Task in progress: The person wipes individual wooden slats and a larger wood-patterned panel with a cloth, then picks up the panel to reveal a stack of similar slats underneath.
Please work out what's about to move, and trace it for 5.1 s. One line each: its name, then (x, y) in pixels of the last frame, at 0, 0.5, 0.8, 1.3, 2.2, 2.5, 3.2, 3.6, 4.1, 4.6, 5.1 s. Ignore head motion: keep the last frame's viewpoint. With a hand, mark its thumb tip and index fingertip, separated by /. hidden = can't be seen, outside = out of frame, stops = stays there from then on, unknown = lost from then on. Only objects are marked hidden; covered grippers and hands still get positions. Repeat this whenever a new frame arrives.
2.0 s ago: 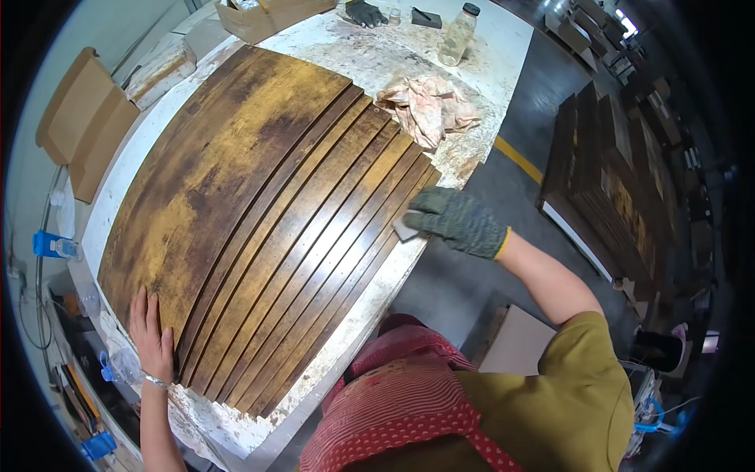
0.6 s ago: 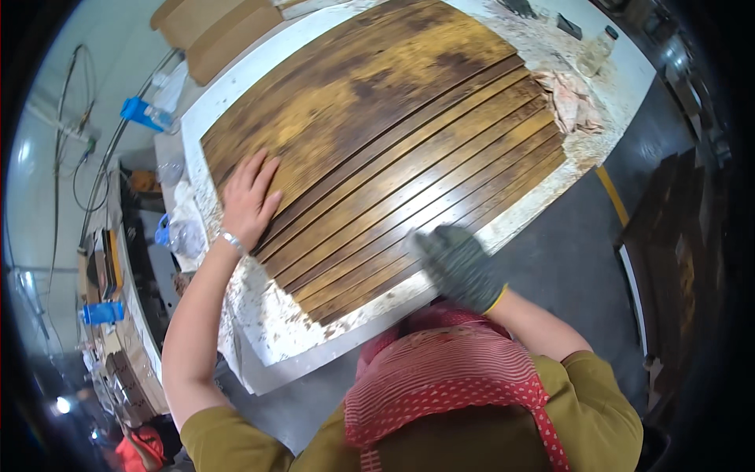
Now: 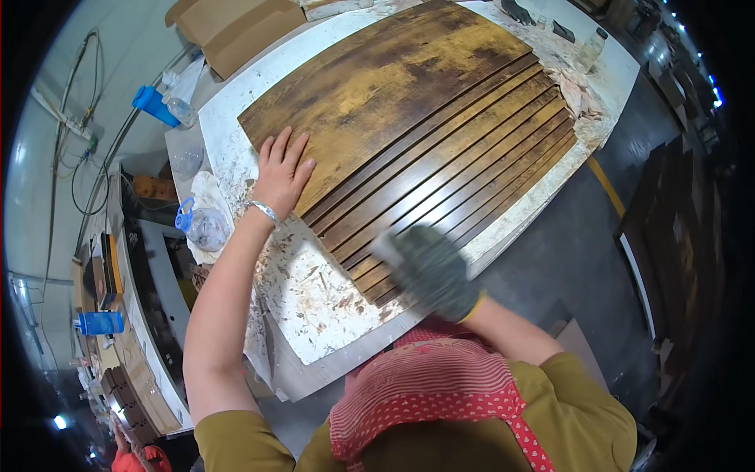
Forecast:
small gray sanding block: (387, 245) (440, 198) (334, 286) (345, 246) (387, 172) (296, 283) (213, 256) (200, 266) (221, 266) (217, 277) (224, 267)
flat wooden stick: hidden hidden hidden hidden hidden (206, 272) (197, 268) (193, 272) (203, 273) (222, 279) (200, 281)
left hand: (308, 163)/(302, 137) (315, 162)/(310, 134) (310, 161)/(306, 135) (311, 160)/(309, 133) (308, 185)/(281, 168) (193, 268)/(188, 262) (176, 267)/(179, 268) (177, 271)/(181, 272) (188, 290)/(191, 292) (212, 293)/(215, 295) (187, 300)/(194, 304)
right hand: (396, 265)/(394, 240) (446, 214)/(447, 184) (350, 290)/(345, 280) (365, 255)/(352, 244) (393, 174)/(390, 157) (298, 286)/(297, 264) (221, 261)/(214, 241) (211, 266)/(202, 261) (224, 257)/(220, 265) (220, 268)/(213, 278) (230, 259)/(223, 269)

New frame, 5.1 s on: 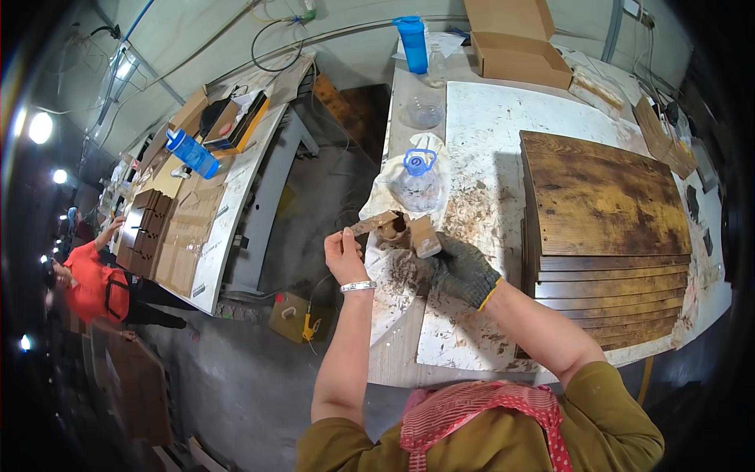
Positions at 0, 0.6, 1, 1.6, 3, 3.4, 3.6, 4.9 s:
small gray sanding block: (423, 236) (425, 230) (430, 220) (565, 304) (656, 277) (670, 276) (665, 273) (687, 308)
flat wooden stick: (372, 223) (374, 225) (385, 226) (402, 223) hidden hidden hidden hidden
left hand: (345, 228)/(347, 236) (351, 224)/(351, 230) (370, 220)/(364, 221) (395, 193)/(394, 181) (552, 217)/(559, 193) (544, 216)/(551, 193) (543, 215)/(547, 191) (545, 212)/(546, 188)
right hand: (438, 236)/(419, 237) (435, 224)/(424, 226) (441, 235)/(429, 218) (561, 317)/(566, 294) (646, 292)/(653, 283) (668, 288)/(674, 277) (663, 286)/(666, 275) (681, 318)/(689, 307)

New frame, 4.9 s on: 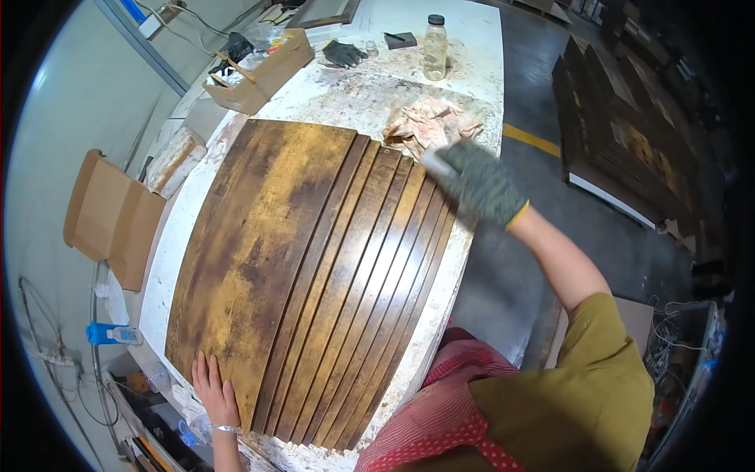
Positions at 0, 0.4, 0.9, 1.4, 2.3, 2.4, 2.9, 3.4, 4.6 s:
small gray sanding block: (436, 164) (435, 203) (463, 168) (404, 303) (394, 363) (376, 411) (367, 404) (315, 417) (394, 236)
right hand: (444, 182)/(438, 157) (448, 217)/(437, 195) (464, 176)/(465, 159) (417, 313)/(404, 296) (406, 371)/(394, 360) (394, 417)/(374, 403) (380, 416)/(372, 398) (330, 422)/(322, 414) (402, 259)/(395, 235)

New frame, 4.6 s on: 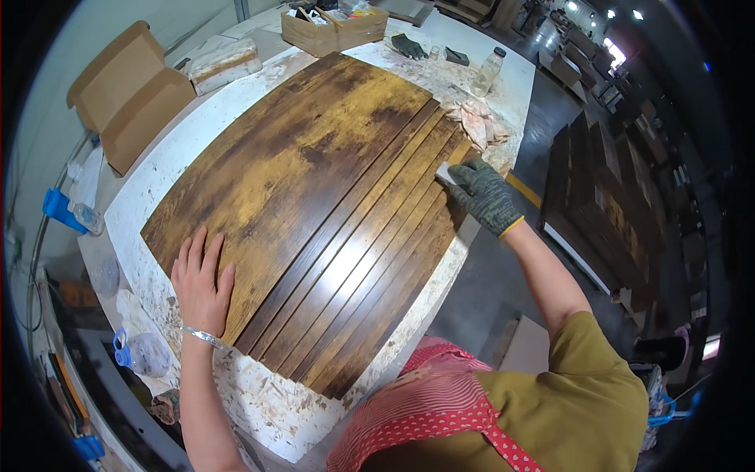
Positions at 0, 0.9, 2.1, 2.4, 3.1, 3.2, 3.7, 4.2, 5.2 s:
small gray sanding block: (448, 176) (441, 203) (325, 301) (250, 355) (297, 351) (324, 307) (319, 313) (381, 309) (420, 297)
right hand: (450, 196)/(448, 176) (450, 218)/(445, 196) (353, 321)/(340, 302) (279, 365)/(260, 351) (322, 357)/(309, 347) (344, 322)/(337, 310) (341, 328)/(344, 319) (391, 328)/(392, 307) (428, 312)/(432, 286)

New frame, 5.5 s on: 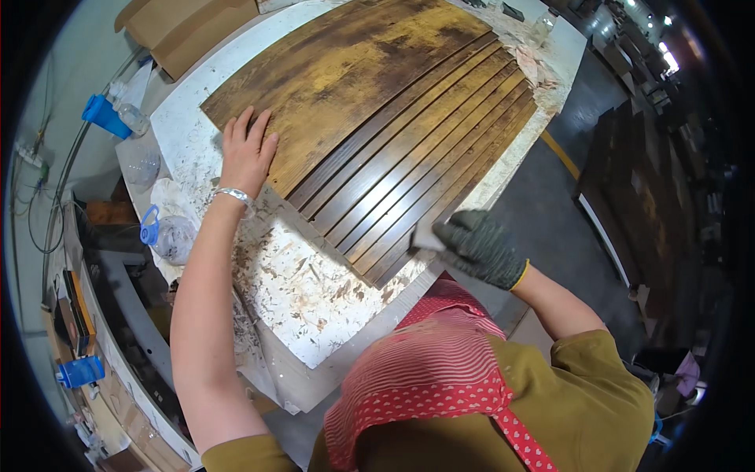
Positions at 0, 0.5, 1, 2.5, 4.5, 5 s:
small gray sanding block: (427, 237) (458, 224) (516, 153) (544, 114) hidden hidden
stained pinkish cloth: (533, 68) (533, 68) (533, 68) (533, 68) (531, 69) (440, 67)
left hand: (273, 138)/(264, 113) (264, 139)/(259, 114) (254, 147)/(250, 122) (245, 154)/(239, 130) (258, 152)/(251, 131) (264, 150)/(261, 127)
right hand: (445, 250)/(440, 220) (482, 227)/(470, 210) (537, 159)/(527, 149) (558, 125)/(550, 111) (500, 64)/(503, 56) (411, 94)/(400, 65)

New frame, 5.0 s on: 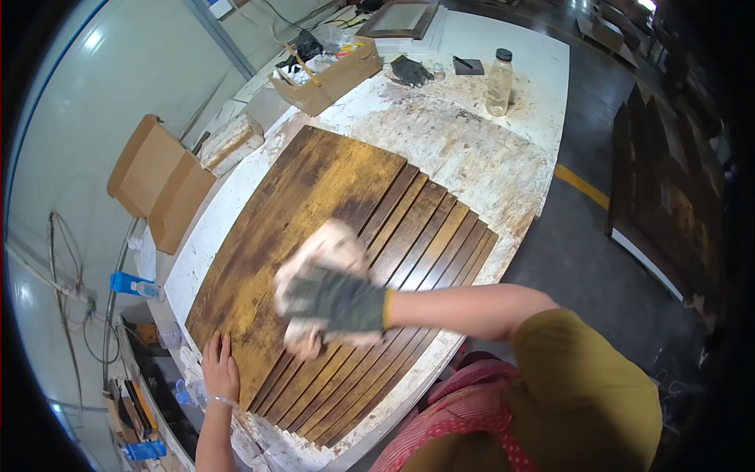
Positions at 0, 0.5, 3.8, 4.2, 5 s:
stained pinkish cloth: (327, 287) (342, 260) (305, 338) (286, 433) (267, 429)
left hand: (231, 359)/(226, 337) (231, 358)/(227, 335) (243, 344)/(237, 321) stops
right hand: (321, 305)/(298, 285) (356, 285)/(335, 261) (294, 367)/(292, 347) (311, 396)/(295, 381) (315, 397)/(316, 376)

